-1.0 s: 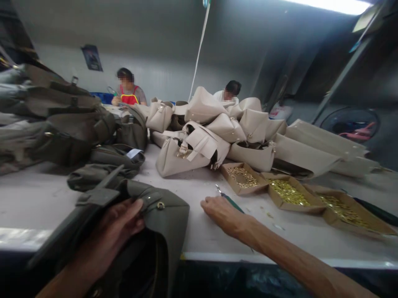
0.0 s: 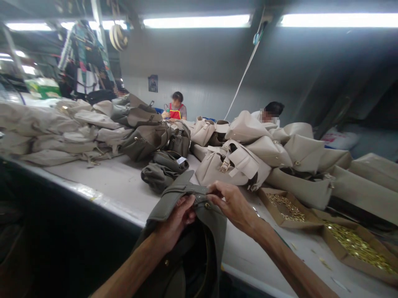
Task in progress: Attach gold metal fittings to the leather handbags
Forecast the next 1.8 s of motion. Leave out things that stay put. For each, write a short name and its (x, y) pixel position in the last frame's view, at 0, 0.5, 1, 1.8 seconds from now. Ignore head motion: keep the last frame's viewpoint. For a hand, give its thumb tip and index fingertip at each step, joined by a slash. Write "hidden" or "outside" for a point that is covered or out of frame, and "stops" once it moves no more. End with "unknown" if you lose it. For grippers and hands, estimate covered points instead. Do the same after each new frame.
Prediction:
olive leather handbag: (187, 236) (182, 237) (178, 241) (180, 248)
left hand: (199, 196)/(195, 204) (192, 193)/(193, 199) stops
right hand: (209, 196)/(209, 198) (198, 192)/(203, 199) (199, 195)/(200, 200) (189, 191)/(196, 198)

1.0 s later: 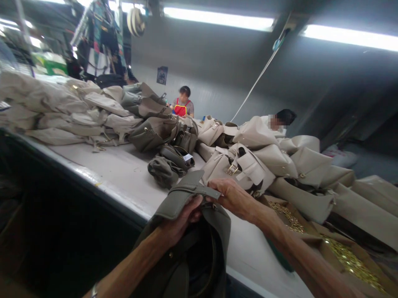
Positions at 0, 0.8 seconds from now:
right hand: (211, 196)/(213, 201) (201, 191)/(208, 199)

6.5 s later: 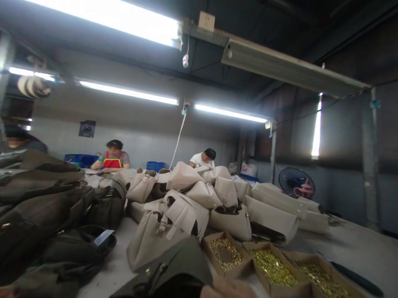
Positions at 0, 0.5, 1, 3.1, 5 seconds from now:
olive leather handbag: hidden (207, 158) (197, 167) stops
olive leather handbag: (40, 219) (40, 219) (40, 219) (101, 257) (141, 275)

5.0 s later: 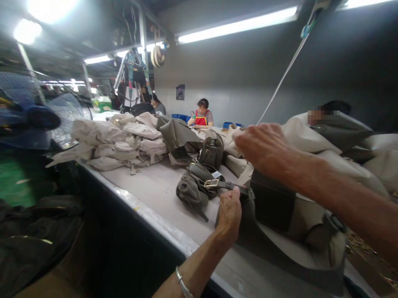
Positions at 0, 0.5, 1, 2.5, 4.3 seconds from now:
olive leather handbag: (280, 232) (270, 219) (270, 211) (378, 292) (378, 292)
olive zippered pouch with white tag: (204, 175) (204, 175) (202, 178) outside outside
left hand: (236, 186)/(247, 193) (245, 189)/(251, 203) (246, 194)/(251, 209) outside/(271, 264) (280, 277)/(326, 289)
right hand: (224, 155)/(233, 149) (202, 167)/(205, 168) (200, 170)/(203, 168) outside outside

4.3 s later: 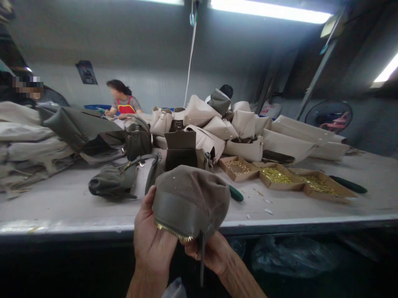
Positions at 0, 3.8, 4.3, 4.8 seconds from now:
olive leather handbag: (183, 161) (191, 171) hidden hidden
olive zippered pouch with white tag: (190, 201) hidden (180, 188) (180, 188)
right hand: (191, 214)/(186, 226) (182, 186)/(183, 194) (248, 184)/(246, 184) (247, 190)/(245, 194)

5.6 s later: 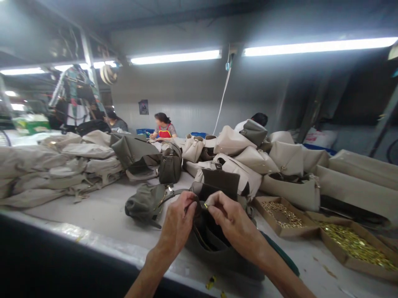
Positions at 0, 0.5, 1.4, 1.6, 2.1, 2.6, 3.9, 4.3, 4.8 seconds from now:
small gold metal fitting: (206, 205) (194, 200) hidden hidden hidden hidden hidden hidden hidden
left hand: (194, 201)/(198, 199) (191, 203)/(196, 199) (194, 206)/(200, 197) (191, 208)/(195, 200) (179, 209)/(182, 198) (185, 209)/(187, 196) (182, 199)/(183, 208) stops
right hand: (211, 205)/(210, 212) (197, 200)/(196, 204) (194, 200)/(196, 199) (193, 202)/(194, 204) (196, 198)/(199, 199) (194, 196)/(198, 197) (189, 208)/(188, 211) (188, 207)/(188, 210) (188, 205)/(192, 208)

